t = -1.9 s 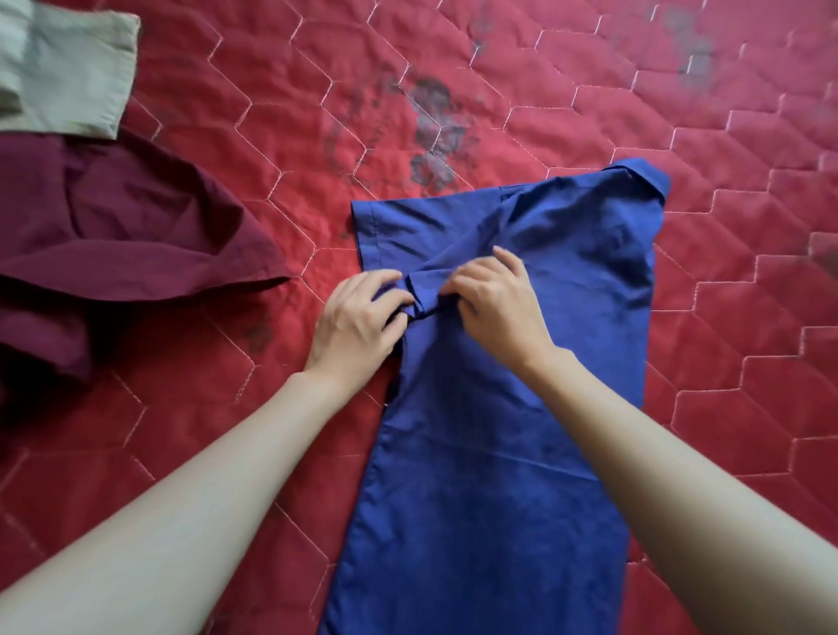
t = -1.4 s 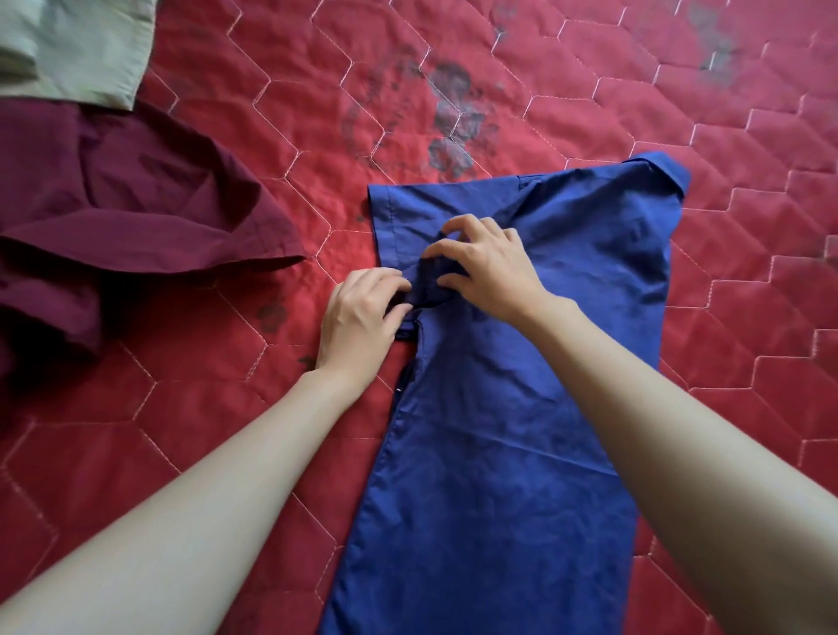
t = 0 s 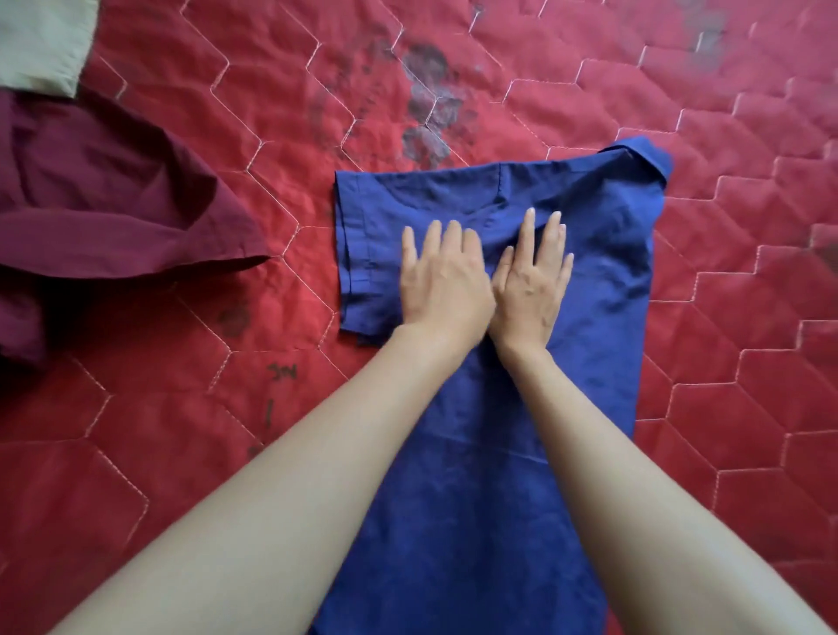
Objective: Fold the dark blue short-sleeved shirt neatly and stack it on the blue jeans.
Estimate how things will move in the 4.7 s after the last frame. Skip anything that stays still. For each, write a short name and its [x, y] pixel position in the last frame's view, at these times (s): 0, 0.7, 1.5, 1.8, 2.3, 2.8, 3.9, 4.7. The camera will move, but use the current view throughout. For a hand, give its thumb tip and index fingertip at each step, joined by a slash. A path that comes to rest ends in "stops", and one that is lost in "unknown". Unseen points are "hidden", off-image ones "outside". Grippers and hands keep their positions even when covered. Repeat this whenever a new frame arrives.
dark blue short-sleeved shirt: [495, 399] [497, 387] [505, 393] [506, 415] [504, 439] [505, 411] [484, 482] [481, 632]
left hand: [468, 256]/[464, 236] [489, 234]/[489, 188] [366, 202]/[341, 195] [421, 129]/[402, 143] [466, 382]/[463, 334] [456, 380]/[457, 323] outside/[411, 595] outside
right hand: [515, 253]/[536, 214] [512, 258]/[526, 219] [360, 321]/[352, 304] [431, 263]/[429, 252] [544, 276]/[569, 249] [450, 184]/[463, 178] [468, 620]/[476, 558] outside

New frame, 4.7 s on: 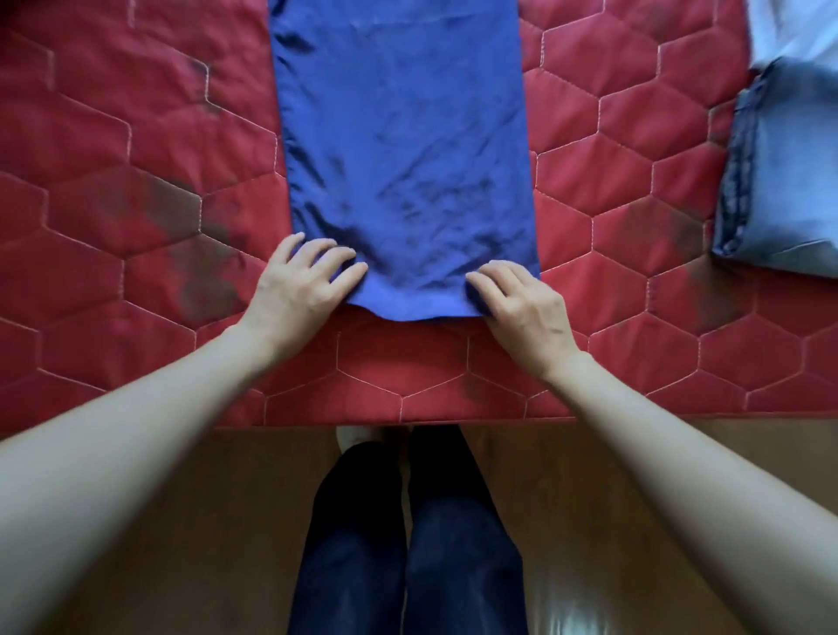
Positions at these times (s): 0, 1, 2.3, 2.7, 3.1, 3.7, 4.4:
dark blue short-sleeved shirt: [403, 79] [403, 20] outside outside outside outside outside
left hand: [330, 265]/[348, 266] outside [299, 118]/[277, 70] outside outside [297, 203]/[310, 175] outside
right hand: [495, 288]/[478, 279] outside [487, 109]/[505, 75] outside outside [483, 198]/[461, 169] [538, 16]/outside

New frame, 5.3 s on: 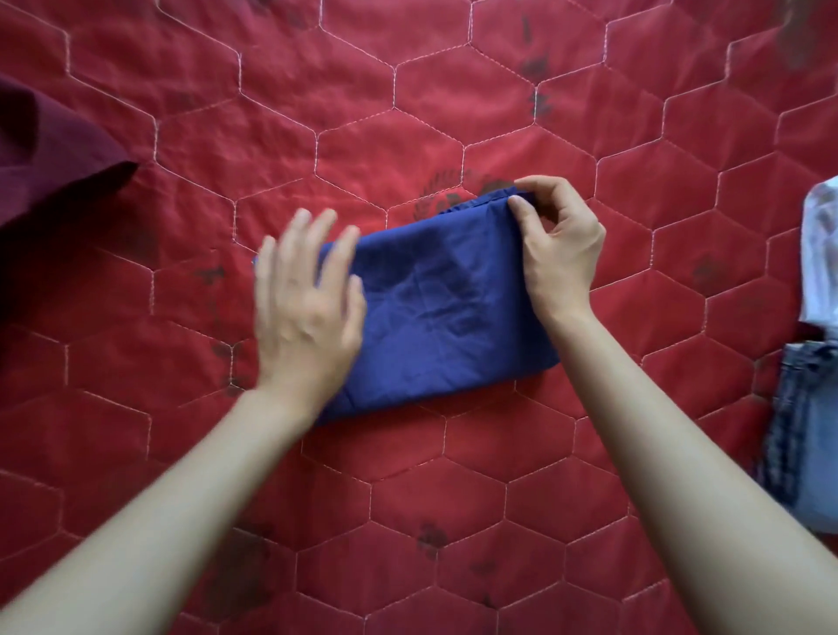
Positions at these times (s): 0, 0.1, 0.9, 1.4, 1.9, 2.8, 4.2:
dark blue short-sleeved shirt: [426, 308] [416, 302] [406, 301] [399, 303] [385, 414] outside outside
left hand: [349, 274]/[345, 229] [390, 318]/[386, 267] [360, 321]/[341, 272] [323, 323]/[275, 288] [305, 416]/[281, 371] [782, 387]/[781, 324] outside
right hand: [519, 200]/[516, 188] [514, 195]/[511, 180] [459, 239]/[465, 187] [478, 274]/[498, 223] [457, 413]/[494, 360] outside outside

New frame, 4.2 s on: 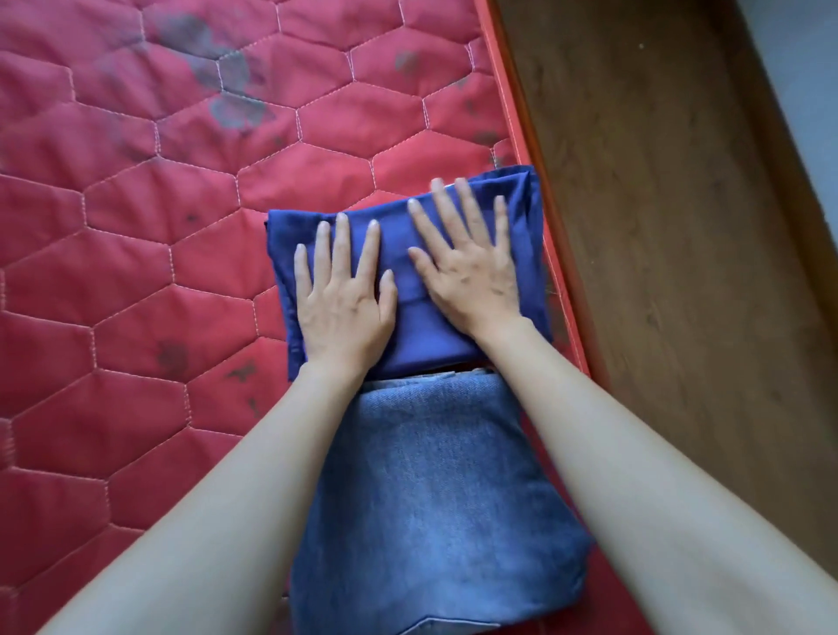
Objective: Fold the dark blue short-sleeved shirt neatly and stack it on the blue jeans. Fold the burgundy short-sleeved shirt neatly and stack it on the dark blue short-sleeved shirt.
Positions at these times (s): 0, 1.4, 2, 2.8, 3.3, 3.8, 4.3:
dark blue short-sleeved shirt: [409, 281] [283, 326] stops
left hand: [378, 276]/[364, 228] outside outside unknown
right hand: [418, 250]/[419, 205] outside outside outside unknown

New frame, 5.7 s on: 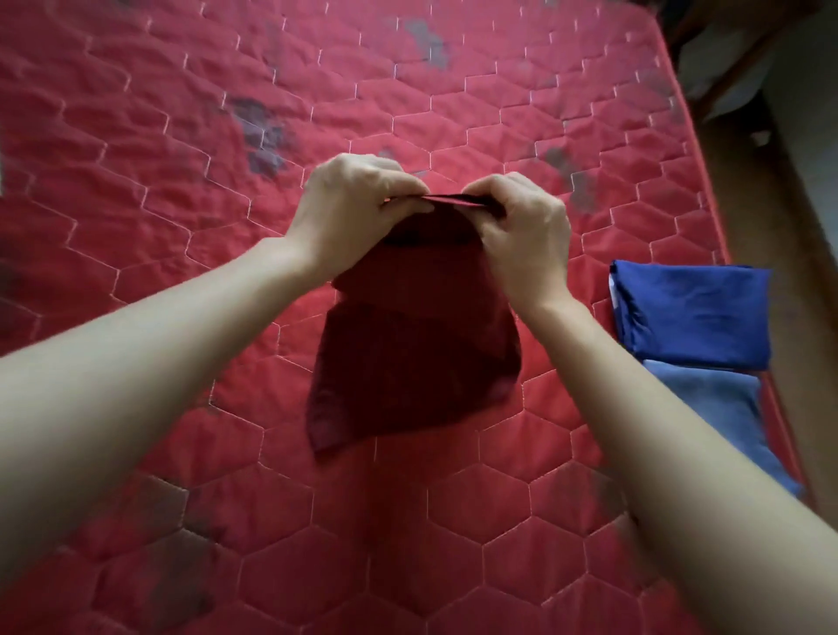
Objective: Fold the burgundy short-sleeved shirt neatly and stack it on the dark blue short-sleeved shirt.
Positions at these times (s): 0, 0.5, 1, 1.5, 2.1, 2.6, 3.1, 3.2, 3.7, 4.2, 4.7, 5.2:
burgundy short-sleeved shirt: [416, 327] [426, 374] [429, 372] [400, 379] [394, 392] [382, 399] [361, 403] [359, 402] [242, 309] hidden hidden hidden
left hand: [433, 197]/[424, 190] [395, 510]/[405, 482] [447, 301]/[415, 294] [252, 362]/[249, 366] [346, 382]/[331, 332] [197, 393]/[194, 373] [201, 418]/[178, 397] [202, 425]/[180, 412] outside unknown
right hand: [467, 202]/[464, 194] [464, 525]/[476, 495] [469, 358]/[493, 328] [540, 393]/[541, 388] [414, 342]/[449, 317] [492, 348]/[503, 334] [266, 326]/[266, 293] [270, 330]/[278, 302] outside unknown

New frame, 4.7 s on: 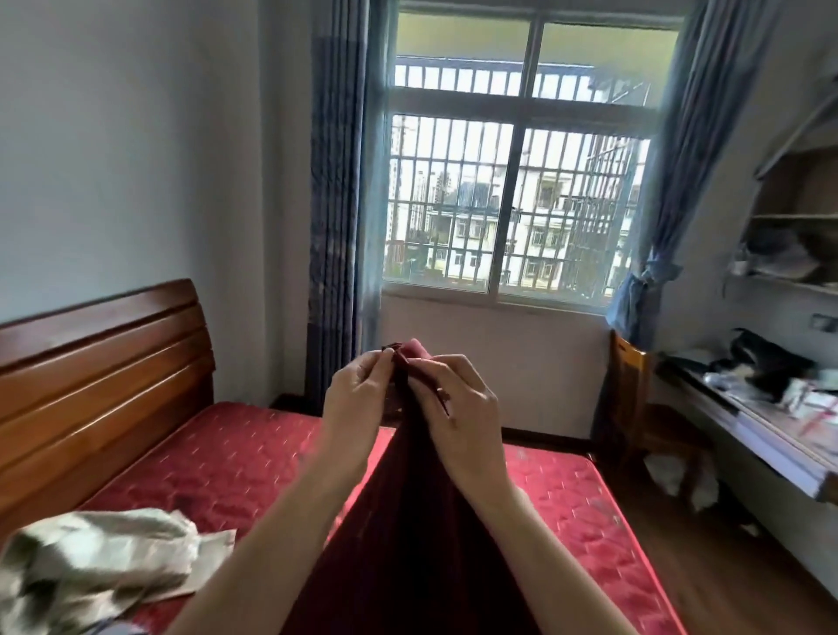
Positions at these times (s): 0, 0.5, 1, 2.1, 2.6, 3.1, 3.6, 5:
burgundy short-sleeved shirt: [409, 524] [420, 546] [394, 504] [441, 525] [387, 527] [411, 538] outside outside
left hand: [398, 353]/[414, 355] [424, 396]/[432, 393] [356, 469]/[355, 430] [391, 507]/[388, 495] [312, 494]/[311, 490] [287, 502]/[294, 482] outside [369, 608]/[367, 591]
right hand: [415, 378]/[408, 358] [408, 415]/[410, 394] [429, 339]/[428, 326] [431, 353]/[445, 352] [448, 358]/[459, 357] [511, 389]/[527, 398] [638, 483]/[638, 476] [413, 574]/[417, 561]

